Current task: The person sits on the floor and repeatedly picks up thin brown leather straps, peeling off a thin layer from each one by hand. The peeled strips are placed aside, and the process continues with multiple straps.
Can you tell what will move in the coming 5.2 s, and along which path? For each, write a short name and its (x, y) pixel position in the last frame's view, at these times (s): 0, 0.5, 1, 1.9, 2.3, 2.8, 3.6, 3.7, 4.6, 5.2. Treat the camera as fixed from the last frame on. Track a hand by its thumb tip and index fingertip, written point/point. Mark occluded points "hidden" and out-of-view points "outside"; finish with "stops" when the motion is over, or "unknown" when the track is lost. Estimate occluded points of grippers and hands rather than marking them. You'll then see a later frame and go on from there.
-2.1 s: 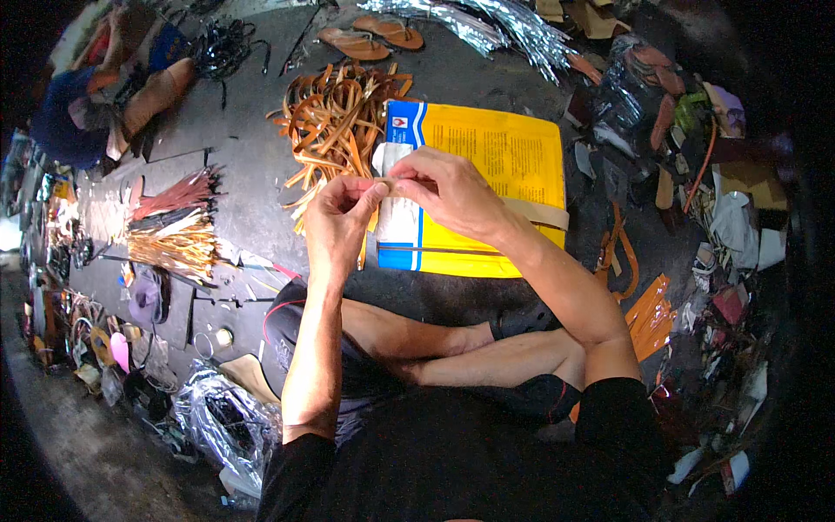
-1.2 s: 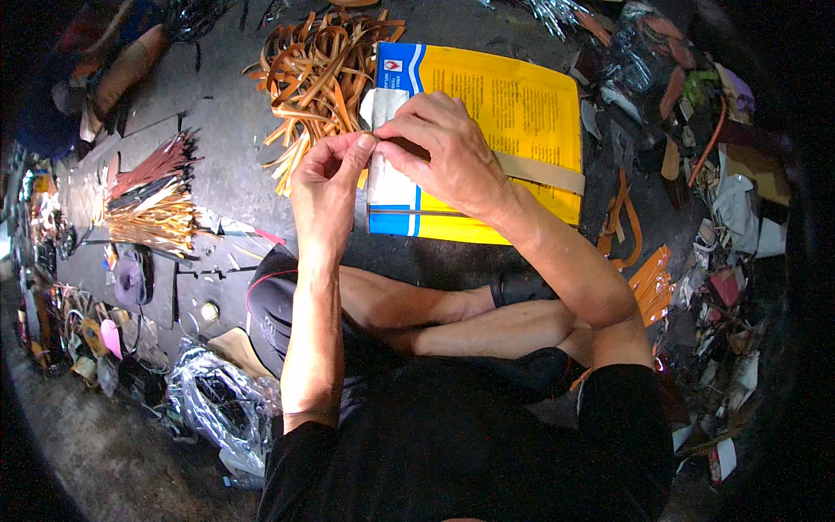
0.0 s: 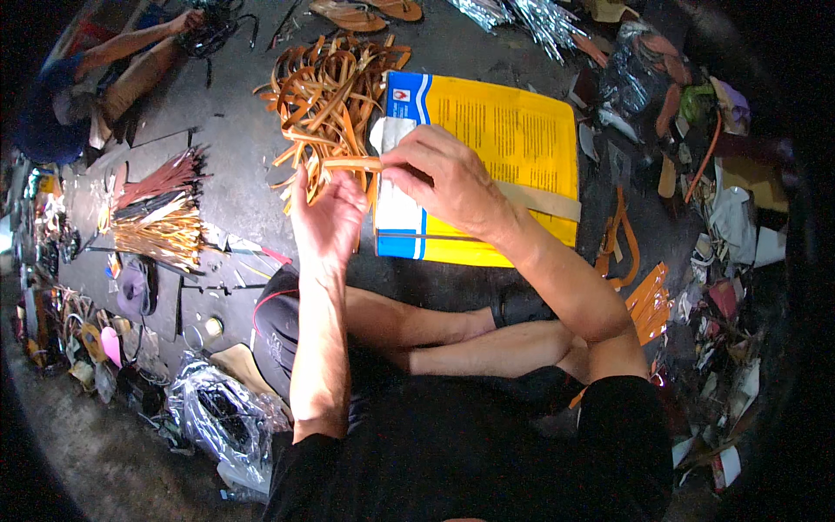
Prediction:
brown leather strap with tan backing: (424, 170) (413, 169) (388, 164) (340, 164) (335, 172) (318, 169) (298, 179) (294, 180) (315, 125) hidden
brown leather strap with tan backing: hidden hidden hidden hidden hidden hidden hidden hidden (640, 267) (623, 247)
left hand: (305, 167)/(333, 163) (347, 163)/(350, 169) (339, 156)/(349, 162) (301, 166)/(319, 173) (352, 164)/(354, 171) (340, 162)/(341, 167) (286, 171)/(314, 172) (277, 171)/(316, 169) (277, 132)/(294, 128) (325, 167)/(317, 141)
right hand: (393, 177)/(395, 165) (397, 181)/(399, 169) (394, 175)/(397, 164) (391, 178)/(397, 168) (397, 180)/(404, 170) (407, 175)/(411, 167) (394, 178)/(397, 171) (396, 178)/(398, 171) (459, 199)/(465, 162) (637, 225)/(635, 222)

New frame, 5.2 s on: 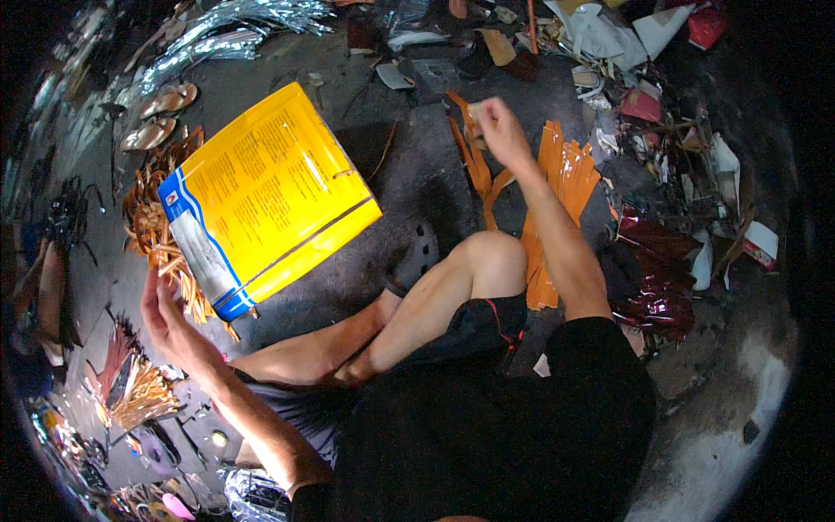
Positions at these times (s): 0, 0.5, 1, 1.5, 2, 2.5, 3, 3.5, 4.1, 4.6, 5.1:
brown leather strap with tan backing: (478, 141) (426, 243) (277, 220) (251, 218) (254, 218) (252, 218) (251, 222) (249, 219) (221, 233) (201, 249) (184, 264)
left hand: (161, 288)/(152, 272) (354, 241)/(364, 234) (202, 268)/(206, 267) (190, 256)/(194, 257) (190, 254)/(197, 254) (189, 259)/(198, 254) (189, 259)/(196, 256) (192, 267)/(197, 265) (186, 260)/(192, 261) (178, 275)/(184, 274) (189, 261)/(193, 261)
right hand: (477, 112)/(477, 110) (357, 243)/(352, 232) (400, 146)/(405, 140) (199, 241)/(196, 231) (208, 249)/(200, 245) (203, 260)/(199, 246) stops

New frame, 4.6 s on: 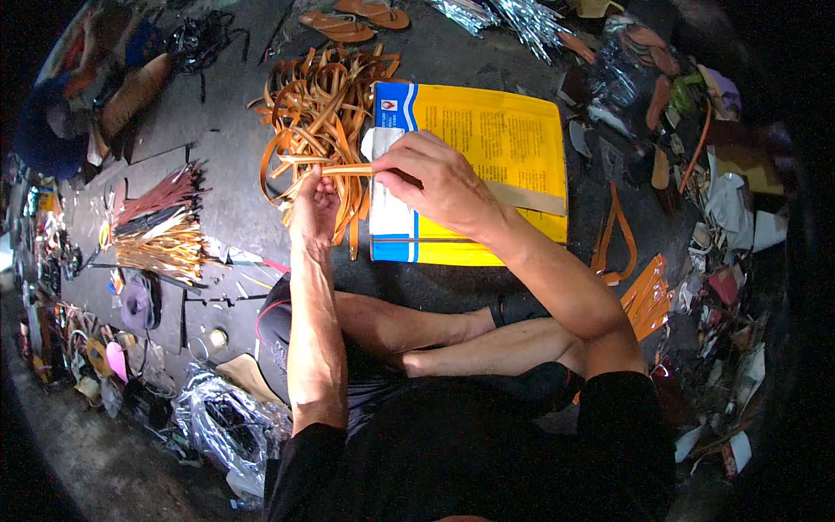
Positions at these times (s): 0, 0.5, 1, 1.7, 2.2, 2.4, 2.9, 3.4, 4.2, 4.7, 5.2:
brown leather strap with tan backing: (385, 170) (365, 171) (333, 167) (318, 177) (305, 180) (304, 182) (298, 187) (290, 160) (287, 166) (290, 29) hidden
left hand: (313, 169)/(319, 173) (348, 168)/(352, 172) (307, 166)/(332, 173) (344, 171)/(347, 178) (359, 164)/(368, 174) (359, 166)/(366, 174) (343, 171)/(347, 180) (365, 159)/(357, 161) (373, 161)/(358, 151) (203, 73)/(219, 41) (300, 213)/(295, 192)
right hand: (386, 181)/(388, 172) (391, 182)/(394, 173) (393, 175)/(394, 165) (404, 181)/(408, 173) (388, 181)/(393, 171) (397, 183)/(404, 174) (402, 178)/(403, 169) (399, 176)/(399, 164) (407, 203)/(399, 168) (609, 163)/(613, 135) (590, 265)/(599, 265)

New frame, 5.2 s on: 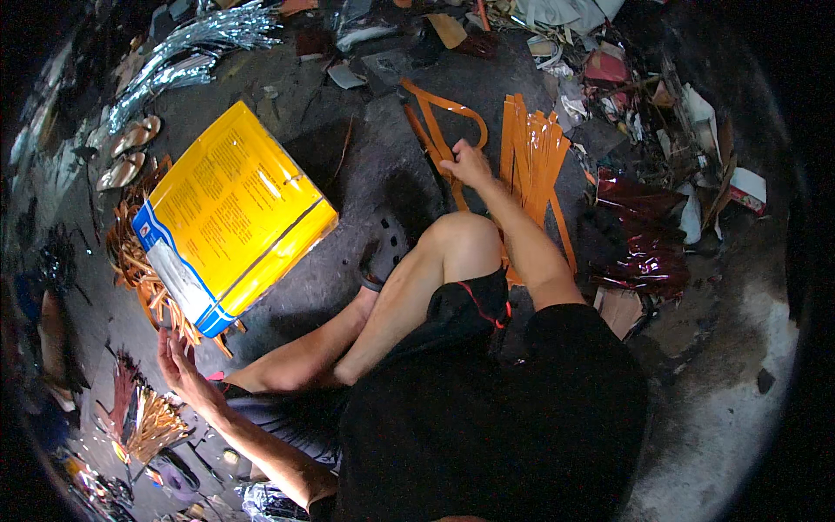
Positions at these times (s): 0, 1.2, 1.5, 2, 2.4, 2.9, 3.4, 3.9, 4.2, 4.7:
brown leather strap with tan backing: (441, 146) (264, 211) (234, 227) (252, 218) (255, 218) (257, 217) (248, 224) (231, 235) (220, 245) (194, 266)
left hand: (169, 342)/(163, 329) (177, 308)/(179, 312) (174, 282)/(177, 284) (174, 280)/(178, 282) (169, 276)/(178, 283) (173, 284)/(183, 280) (178, 297)/(182, 295) (173, 283)/(180, 283) (174, 290)/(180, 292) (161, 296)/(174, 289)
right hand: (445, 160)/(455, 152) (359, 127)/(366, 126) (241, 187)/(236, 177) (181, 271)/(174, 265) (185, 283)/(181, 276) (185, 282)/(180, 274) stops

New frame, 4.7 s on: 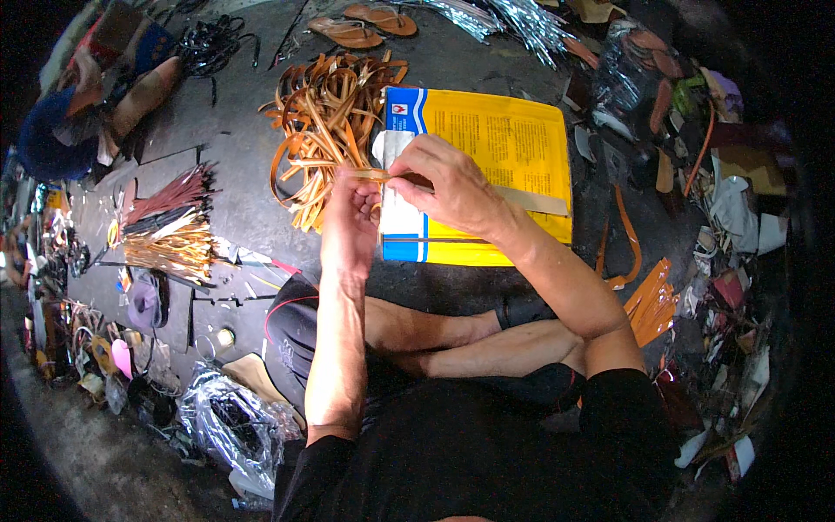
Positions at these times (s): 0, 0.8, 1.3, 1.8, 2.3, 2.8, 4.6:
brown leather strap with tan backing: (389, 176) (353, 180) (329, 178) (315, 182) (297, 185) (290, 185) (311, 92)
left hand: (342, 171)/(359, 177) (332, 181)/(335, 186) (362, 175)/(365, 179) (347, 179)/(349, 180) (320, 178)/(326, 183) (358, 173)/(364, 181) (272, 85)/(268, 56)
right hand: (397, 186)/(404, 175) (399, 186)/(398, 176) (403, 189)/(408, 180) (412, 183)/(413, 176) (390, 184)/(394, 175) (394, 182)/(401, 175) (491, 225)/(497, 185)

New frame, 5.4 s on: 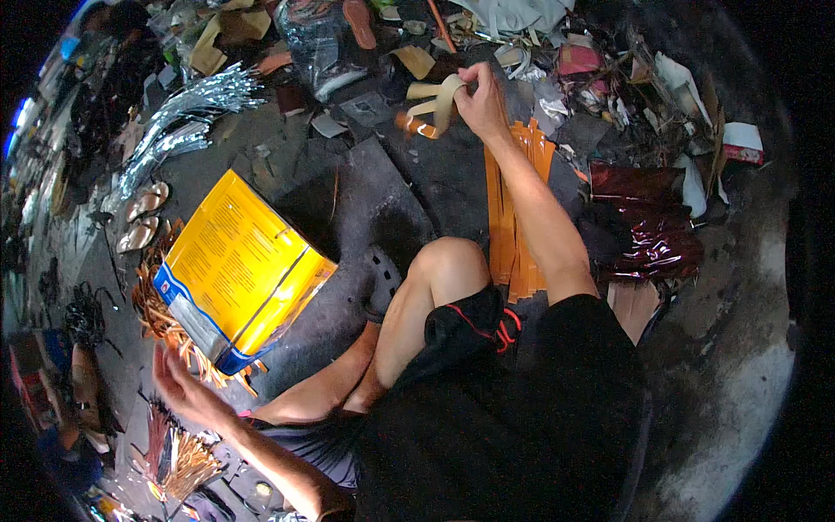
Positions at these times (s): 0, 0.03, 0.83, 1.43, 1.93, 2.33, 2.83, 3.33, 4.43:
brown leather strap with tan backing: (446, 97) (448, 93) (340, 227) (250, 253) (231, 266) (237, 272) (234, 279) (231, 280) (223, 292)
brown leather strap: (417, 123) (422, 133) (343, 263) (400, 187) stops
left hand: (172, 356)/(160, 344) (179, 342)/(166, 329) (330, 229)/(329, 234) (184, 343)/(192, 346) (193, 330)/(194, 327) (194, 329)/(199, 329) (191, 328)/(199, 328) (195, 330)/(201, 327) (192, 342)/(199, 332)
right hand: (456, 87)/(466, 79) (452, 82)/(462, 73) (342, 208)/(325, 198) (311, 184)/(315, 176) (197, 302)/(193, 295) (198, 316)/(193, 313) (203, 328)/(200, 322) stops

